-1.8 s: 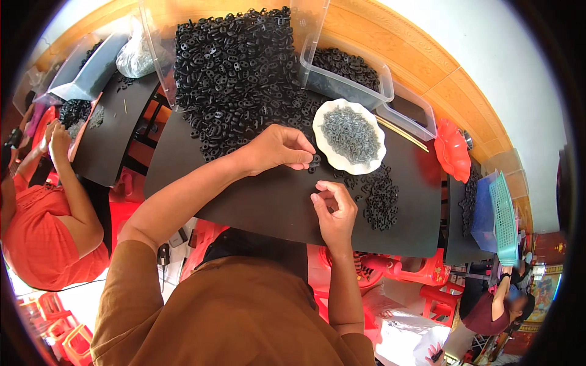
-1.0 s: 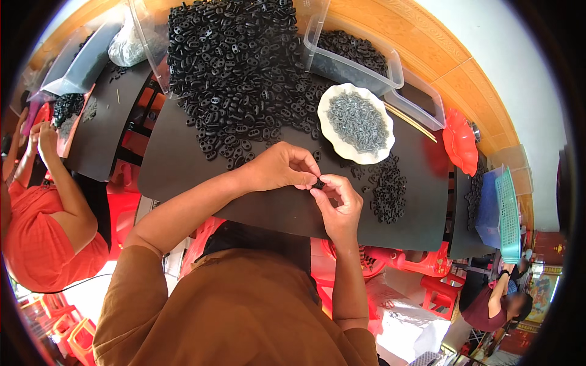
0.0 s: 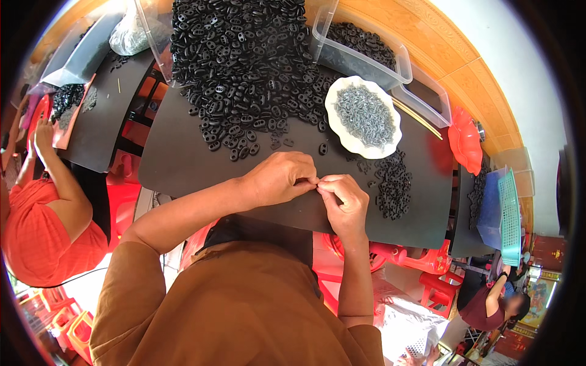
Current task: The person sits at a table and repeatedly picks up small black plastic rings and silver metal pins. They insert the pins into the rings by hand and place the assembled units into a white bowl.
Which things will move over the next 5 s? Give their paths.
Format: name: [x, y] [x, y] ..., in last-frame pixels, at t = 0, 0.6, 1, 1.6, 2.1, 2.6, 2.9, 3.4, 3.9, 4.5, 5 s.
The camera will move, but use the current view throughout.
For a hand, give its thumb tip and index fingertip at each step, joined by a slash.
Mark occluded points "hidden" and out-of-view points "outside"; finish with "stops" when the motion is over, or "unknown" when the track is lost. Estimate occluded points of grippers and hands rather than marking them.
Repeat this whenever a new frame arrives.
black oval plastic ring: [318, 185] [321, 183] [326, 175] [324, 172] [322, 176] hidden hidden hidden hidden hidden hidden
small black plastic insert: hidden hidden hidden hidden hidden hidden hidden [361, 166] [361, 168] [345, 173] [325, 168]
small silver metal pin: hidden hidden hidden hidden hidden hidden hidden hidden hidden [360, 140] [325, 161]
left hand: [311, 184]/[311, 182] [314, 185]/[316, 180] [316, 178]/[319, 174] [319, 171]/[317, 176] [316, 179]/[315, 182] [317, 181]/[318, 176] [316, 182]/[319, 178] [319, 147]/[322, 138] [348, 130]/[351, 130] [348, 141]/[352, 137] [322, 158]/[325, 162]
right hand: [321, 188]/[322, 185] [323, 185]/[327, 182] [328, 179]/[333, 176] [324, 180]/[327, 166] [323, 180]/[321, 168] [398, 71]/[400, 61] [387, 155]/[389, 156] [362, 168]/[369, 167] [365, 171]/[367, 169] [347, 175]/[351, 172] [328, 170]/[328, 166]

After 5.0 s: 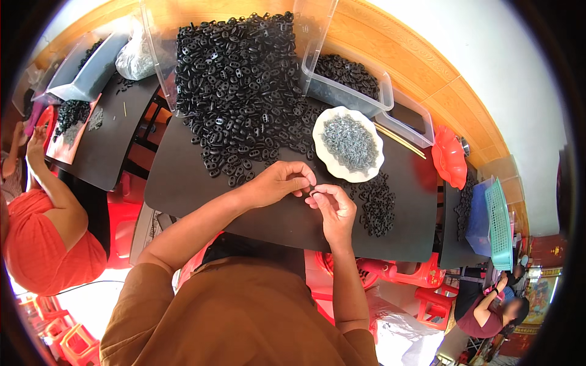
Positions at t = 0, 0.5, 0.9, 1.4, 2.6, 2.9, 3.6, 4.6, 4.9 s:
left hand: [310, 183]/[313, 187] [308, 194]/[311, 191] stops

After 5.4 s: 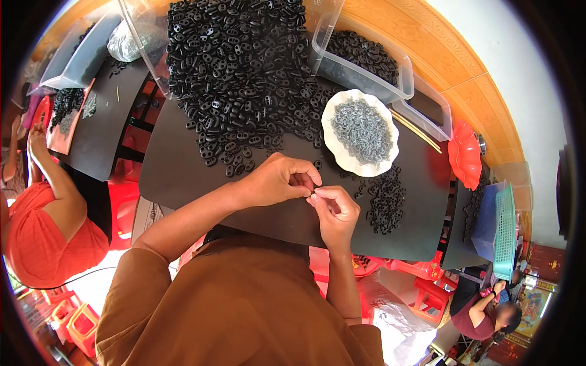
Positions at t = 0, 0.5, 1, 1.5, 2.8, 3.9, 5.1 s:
black oval plastic ring: [318, 165] [318, 165] [319, 166] [319, 179] [314, 189] [287, 171] [314, 185]
left hand: [308, 191]/[316, 184] [314, 196]/[321, 187] [314, 164]/[323, 158] [316, 182]/[319, 172] [307, 189]/[313, 185] [281, 161]/[289, 160] [307, 185]/[312, 180]
right hand: [314, 194]/[315, 191] [318, 200]/[322, 199] [323, 198]/[325, 199] [323, 195]/[330, 196] [312, 192]/[321, 189] stops

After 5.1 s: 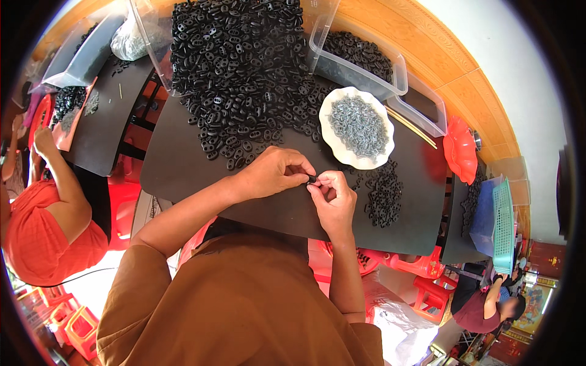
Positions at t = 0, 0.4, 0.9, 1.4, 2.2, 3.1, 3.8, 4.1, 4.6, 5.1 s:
black oval plastic ring: [312, 178] [313, 181] [309, 174] [291, 173] [313, 180] [313, 182] [313, 170] [312, 169] [312, 169] [311, 175]
left hand: [305, 179]/[310, 174] [305, 181]/[310, 176] [303, 174]/[308, 170] [283, 175]/[289, 171] [305, 179]/[309, 176] [305, 181]/[309, 178] [308, 171]/[307, 167] [308, 169]/[307, 166] [306, 170]/[306, 168] [303, 175]/[304, 173]
right hand: [310, 186]/[320, 179] [311, 186]/[320, 179] [311, 185]/[319, 181] [314, 184]/[322, 182] [312, 186]/[321, 180] [311, 186]/[319, 180] [310, 185]/[322, 171] [310, 180]/[322, 165] [310, 180]/[322, 166] [310, 182]/[320, 172]

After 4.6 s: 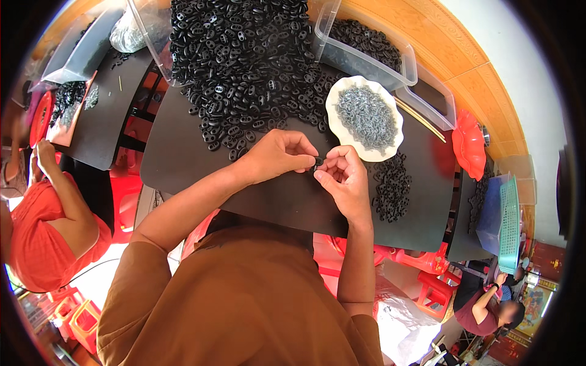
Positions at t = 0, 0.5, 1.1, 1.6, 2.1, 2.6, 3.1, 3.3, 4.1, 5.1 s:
black oval plastic ring: [319, 161] [317, 167] [314, 171] [313, 173] [314, 173] [313, 174] [312, 175] [317, 167] hidden hidden
left hand: [312, 162]/[312, 159] [308, 167]/[310, 164] [304, 171]/[307, 167] [303, 172]/[308, 168] [304, 173]/[308, 170] [305, 175]/[307, 172] [304, 174]/[307, 172] [307, 168]/[313, 163] [303, 169]/[313, 164] [357, 117]/[368, 113]
right hand: [316, 172]/[328, 158] [316, 174]/[326, 164] [315, 175]/[318, 169] [315, 175]/[320, 172] [315, 176]/[319, 174] [315, 177]/[318, 175] [315, 177]/[318, 176] [318, 177]/[322, 172] [414, 120]/[417, 114] [392, 162]/[396, 161]

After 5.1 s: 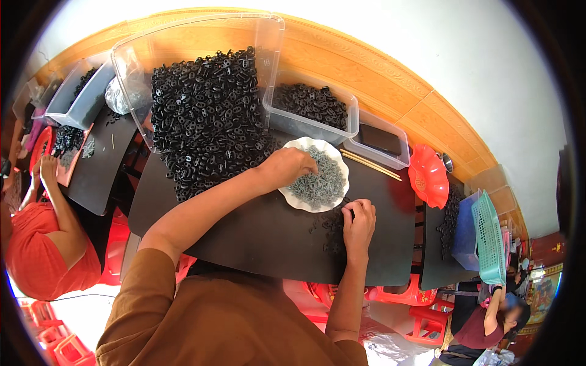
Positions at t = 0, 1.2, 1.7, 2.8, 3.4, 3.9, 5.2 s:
small silver metal pin: hidden hidden [317, 171] [298, 226] [299, 227] [299, 227] [281, 221]
left hand: [307, 174]/[316, 169] [304, 167]/[309, 165] [309, 170]/[313, 167] [286, 224]/[297, 223] [285, 226]/[296, 226] [286, 226]/[295, 224] [277, 221]/[277, 222]
right hand: [345, 209]/[349, 207] [355, 208]/[358, 207] [345, 206]/[347, 200] [350, 212]/[349, 209] [352, 213]/[354, 211] [349, 213]/[351, 213] [318, 232]/[321, 229]

